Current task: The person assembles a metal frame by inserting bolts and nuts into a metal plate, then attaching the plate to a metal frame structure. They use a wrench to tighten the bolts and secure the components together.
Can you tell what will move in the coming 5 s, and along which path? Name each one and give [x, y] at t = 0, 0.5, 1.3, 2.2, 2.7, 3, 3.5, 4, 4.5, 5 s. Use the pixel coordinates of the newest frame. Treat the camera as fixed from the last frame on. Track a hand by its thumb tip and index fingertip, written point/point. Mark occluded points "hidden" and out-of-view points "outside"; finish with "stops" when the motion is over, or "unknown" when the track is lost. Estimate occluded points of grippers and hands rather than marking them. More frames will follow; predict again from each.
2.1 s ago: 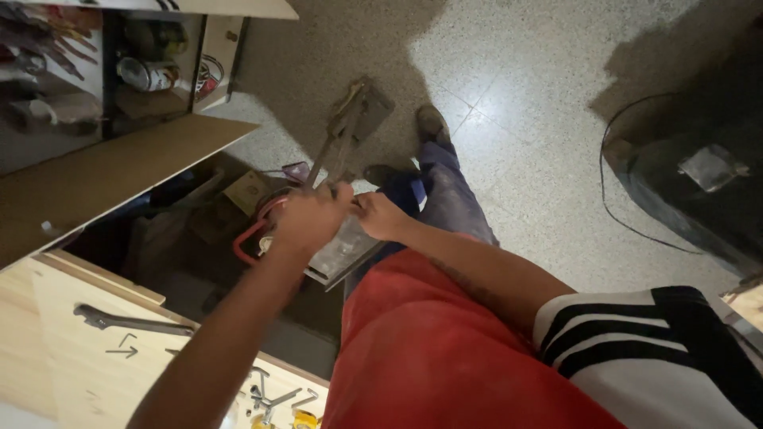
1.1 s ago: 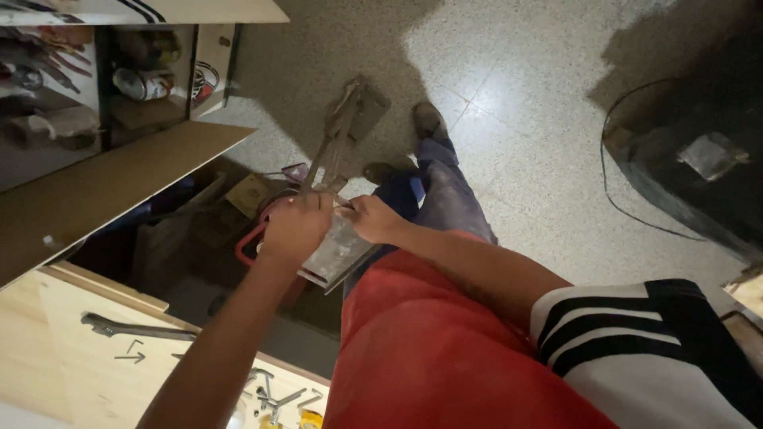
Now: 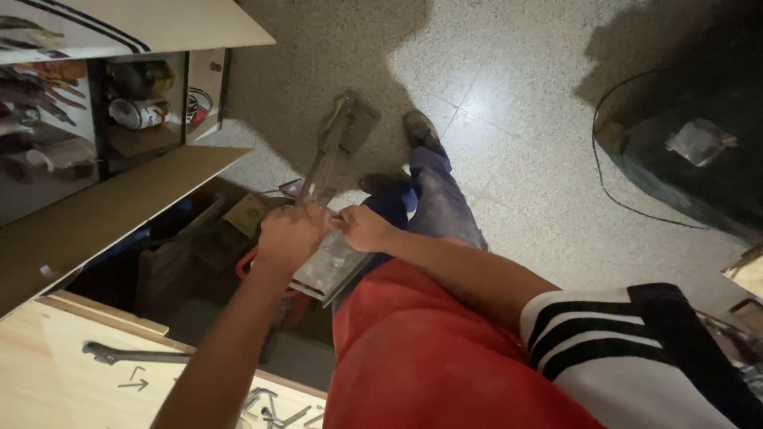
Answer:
slotted metal plate with bearings: [328, 262] [319, 259] [308, 259] [310, 261] [312, 260] [313, 257] [321, 253] [323, 255] [315, 260] [316, 260]
long metal frame with crossbar: [327, 161] [324, 159] [300, 164] [305, 160] [305, 158] [310, 158] [320, 157] [320, 160] stops
left hand: [323, 214]/[309, 225] [312, 224]/[311, 216] [307, 222]/[306, 216] [308, 220]/[302, 220] [312, 221]/[310, 220] [311, 225]/[309, 219] [316, 219]/[306, 221] [317, 219]/[308, 216] [311, 216]/[307, 219] [321, 220]/[307, 213]

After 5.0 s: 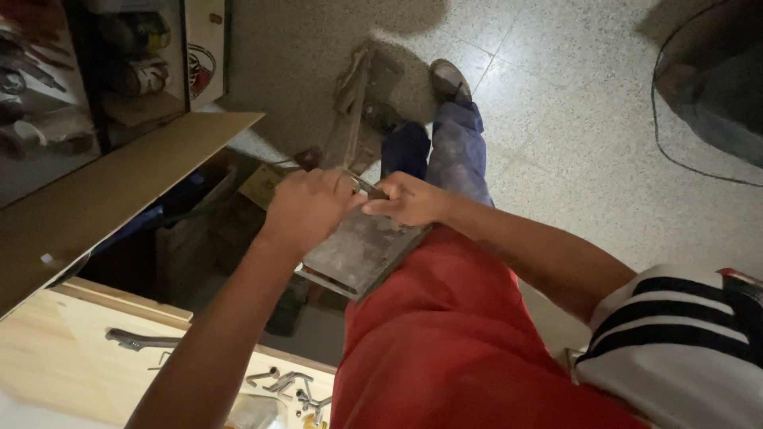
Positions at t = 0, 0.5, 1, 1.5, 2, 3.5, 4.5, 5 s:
left hand: [358, 195]/[340, 187] [351, 196]/[334, 205] [350, 196]/[349, 196] [348, 196]/[347, 185] [354, 212]/[352, 197] [348, 201]/[346, 194] [341, 203]/[356, 188] [344, 201]/[345, 190]

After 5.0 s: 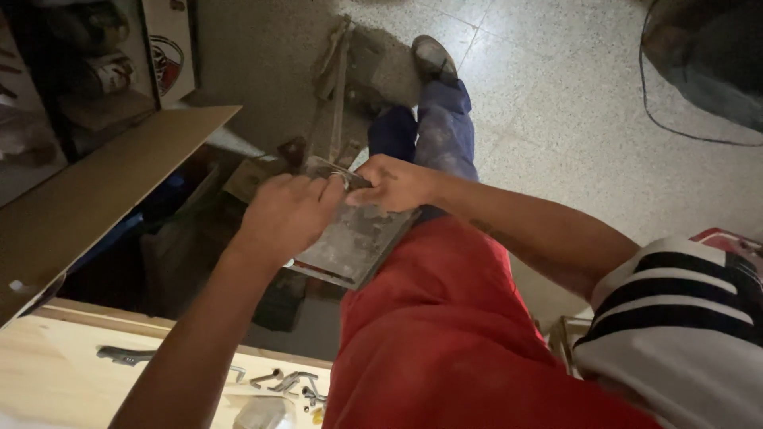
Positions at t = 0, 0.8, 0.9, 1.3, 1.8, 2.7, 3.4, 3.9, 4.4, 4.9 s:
slotted metal plate with bearings: [348, 232] [345, 232] [345, 232] [335, 230] [328, 254] [287, 362] [56, 404] [54, 383] [53, 380] [52, 394]
long metal frame with crossbar: [330, 102] [328, 101] [328, 101] [328, 109] [325, 118] stops
left hand: [329, 199]/[329, 189] [343, 184]/[318, 189] [345, 180]/[318, 194] [256, 247]/[237, 239] [271, 321]/[271, 339] [379, 370]/[385, 376] [291, 321]/[295, 306] unknown
right hand: [345, 195]/[380, 199] [336, 213]/[372, 206] [337, 212]/[372, 206] [339, 202]/[385, 197] [337, 233]/[372, 225] [279, 316]/[298, 299] [31, 376]/[54, 372] [28, 363]/[46, 352] [25, 359]/[45, 345] [35, 379]/[41, 365]

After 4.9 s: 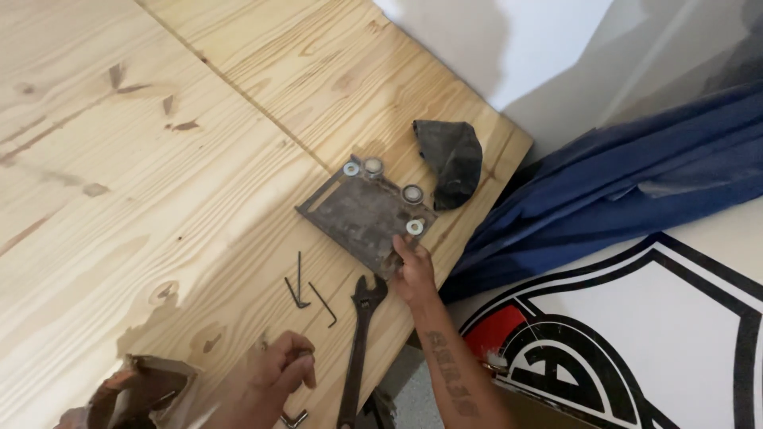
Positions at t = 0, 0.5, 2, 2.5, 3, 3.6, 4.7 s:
slotted metal plate with bearings: [365, 216] [344, 220] [351, 219] [351, 219] [351, 219] [351, 219] hidden
short hex bolt: hidden hidden [410, 289] [428, 330] [405, 334] [393, 257] hidden
small metal nut: hidden hidden hidden [397, 340] [356, 354] hidden hidden
left hand: [310, 356]/[313, 362] [319, 363]/[318, 383] [347, 364]/[356, 369] [390, 336]/[391, 341] [371, 324]/[387, 324] [355, 263]/[360, 251] [372, 401]/[376, 392]
right hand: [396, 238]/[392, 231] [373, 244]/[405, 258] [419, 278]/[400, 274] [430, 332]/[414, 312] [398, 334]/[395, 319] [389, 256]/[386, 249] outside

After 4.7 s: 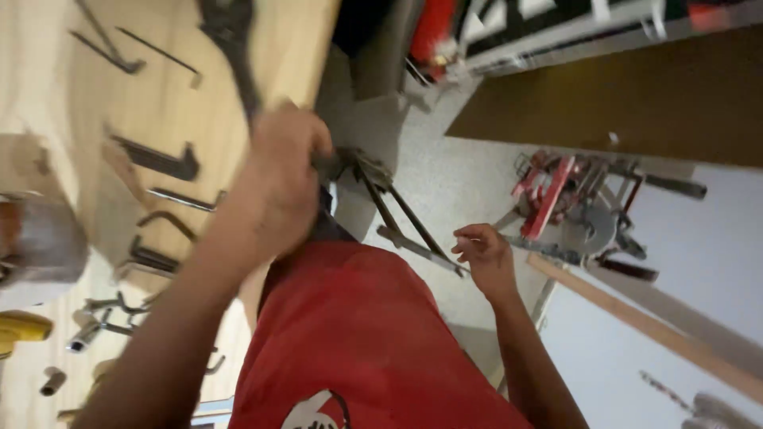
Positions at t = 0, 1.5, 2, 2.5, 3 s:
left hand: [306, 155]/[309, 144] [396, 254]/[396, 247] [404, 251]/[404, 248] [407, 258]/[407, 246] [414, 249]/[414, 237]
right hand: [464, 238]/[456, 235] [438, 290]/[433, 284] [433, 269]/[431, 271] stops

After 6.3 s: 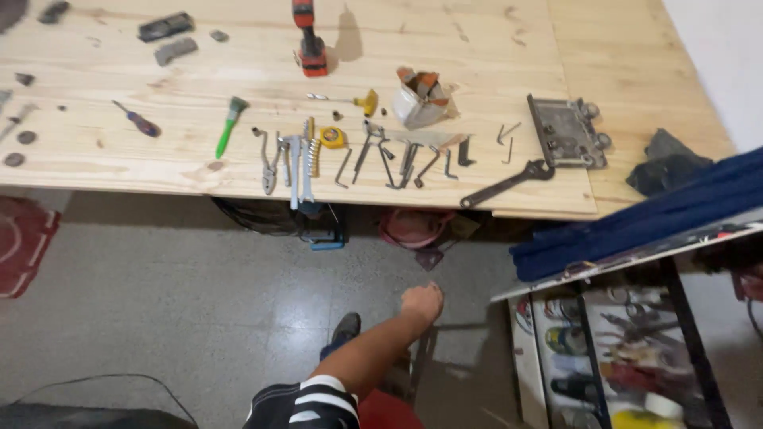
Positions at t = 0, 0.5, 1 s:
left hand: [435, 301]/[430, 295] [391, 295]/[386, 306] [270, 396]/[264, 393]

